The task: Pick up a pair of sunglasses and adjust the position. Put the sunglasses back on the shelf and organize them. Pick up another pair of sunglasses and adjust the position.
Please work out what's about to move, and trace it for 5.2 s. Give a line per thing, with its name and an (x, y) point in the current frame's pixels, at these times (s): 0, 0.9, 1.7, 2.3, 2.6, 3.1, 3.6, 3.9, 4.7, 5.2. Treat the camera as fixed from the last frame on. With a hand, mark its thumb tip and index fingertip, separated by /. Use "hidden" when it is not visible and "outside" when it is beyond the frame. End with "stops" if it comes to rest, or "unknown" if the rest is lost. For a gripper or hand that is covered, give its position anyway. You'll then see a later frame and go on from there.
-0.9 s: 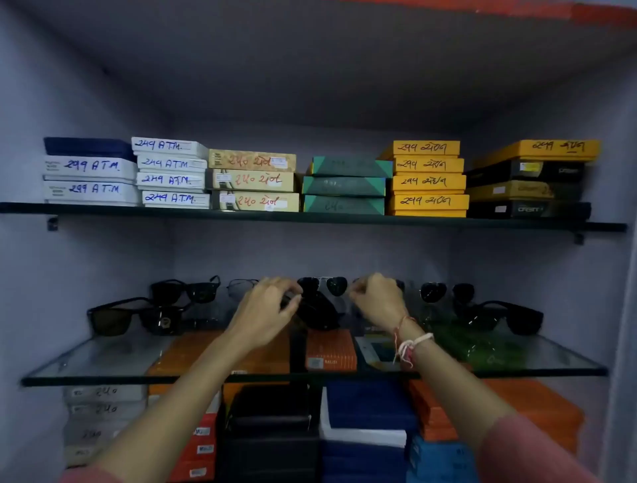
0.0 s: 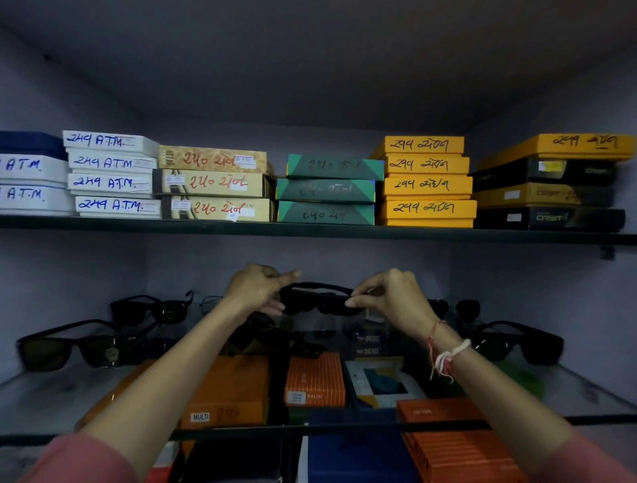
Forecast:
black sunglasses: (320, 301) (398, 324) (413, 340) stops
dark-lensed black sunglasses: (292, 344) (292, 344) (292, 344) (286, 335) (282, 330) (309, 319) (317, 339) (314, 340) stops
brown-tinted sunglasses: (244, 334) (244, 334) (244, 334) hidden hidden hidden hidden hidden (236, 310) (210, 315)
left hand: (304, 276)/(289, 286) (360, 302)/(343, 316) (315, 296)/(311, 304) (269, 334)/(268, 318) (264, 310)/(260, 309) (283, 300)/(279, 293) (283, 322)/(267, 314) (285, 326)/(265, 315) (223, 318)/(212, 310) (204, 286)/(197, 283)
right hand: (344, 304)/(352, 300) (427, 302)/(445, 309) (378, 302)/(389, 303) (294, 334)/(305, 331) (308, 302)/(316, 314) (329, 303)/(336, 304) (341, 321)/(351, 316) (340, 319)/(353, 317) (282, 286)/(283, 285) (251, 300)/(259, 299)

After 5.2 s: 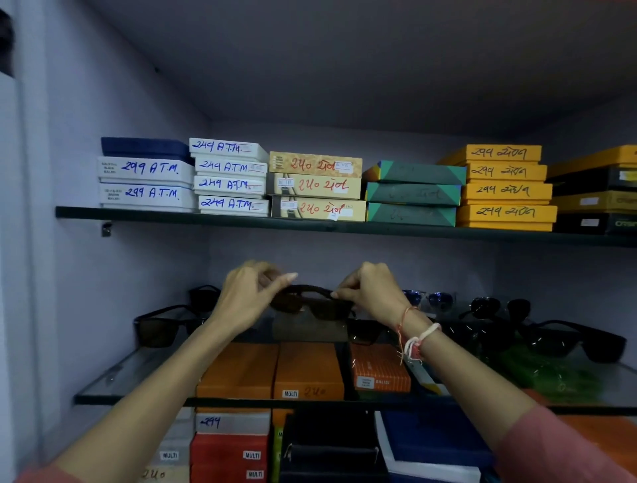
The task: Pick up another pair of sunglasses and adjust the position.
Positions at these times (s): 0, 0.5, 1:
brown-tinted sunglasses: (312, 303) (303, 304) (296, 324)
left hand: (297, 278)/(284, 275) (272, 292)/(256, 299) (257, 306)/(245, 304)
right hand: (333, 292)/(337, 291) (332, 271)/(332, 268) (333, 299)/(340, 301)

